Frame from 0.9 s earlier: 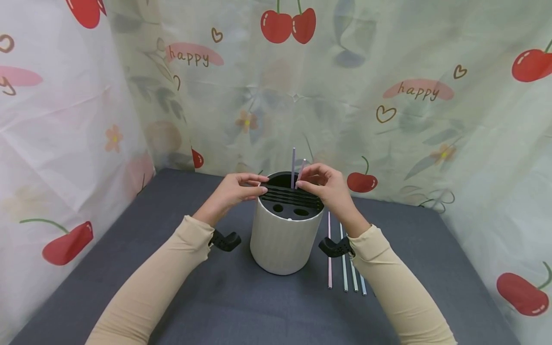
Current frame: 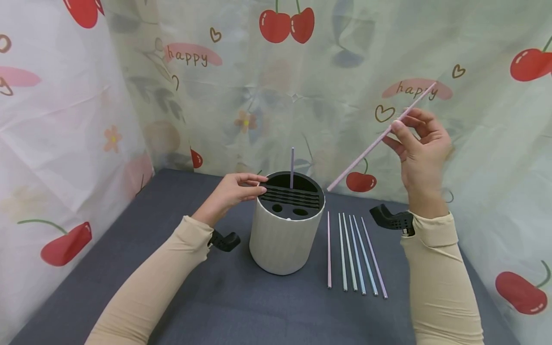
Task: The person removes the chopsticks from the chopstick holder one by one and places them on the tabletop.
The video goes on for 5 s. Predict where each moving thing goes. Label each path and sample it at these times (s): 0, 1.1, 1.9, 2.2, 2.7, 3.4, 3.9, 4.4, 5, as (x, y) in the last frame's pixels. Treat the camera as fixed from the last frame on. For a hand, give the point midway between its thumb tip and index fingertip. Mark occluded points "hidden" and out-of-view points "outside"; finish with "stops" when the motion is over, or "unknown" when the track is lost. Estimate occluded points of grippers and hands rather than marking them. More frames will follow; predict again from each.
pink chopstick: (382, 136) (339, 245) (336, 248) stops
right hand: (391, 121) (338, 216) (333, 221) (332, 222) (332, 221) (340, 167) (302, 166) (292, 173) (296, 172)

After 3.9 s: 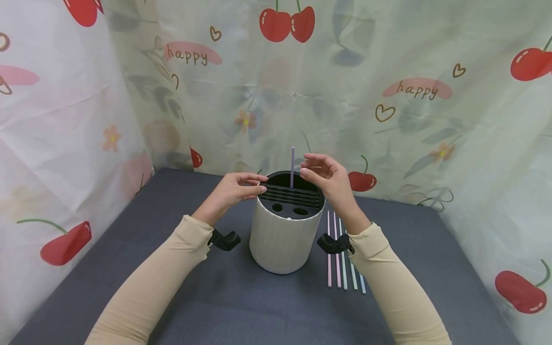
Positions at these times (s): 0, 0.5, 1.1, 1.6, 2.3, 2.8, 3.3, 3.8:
purple chopstick: (292, 168) (293, 168) (298, 167) (383, 132) (383, 219) (381, 251) stops
right hand: (302, 165) (292, 172) (296, 171) (386, 123) (378, 193) (372, 227) (369, 232) (369, 233)

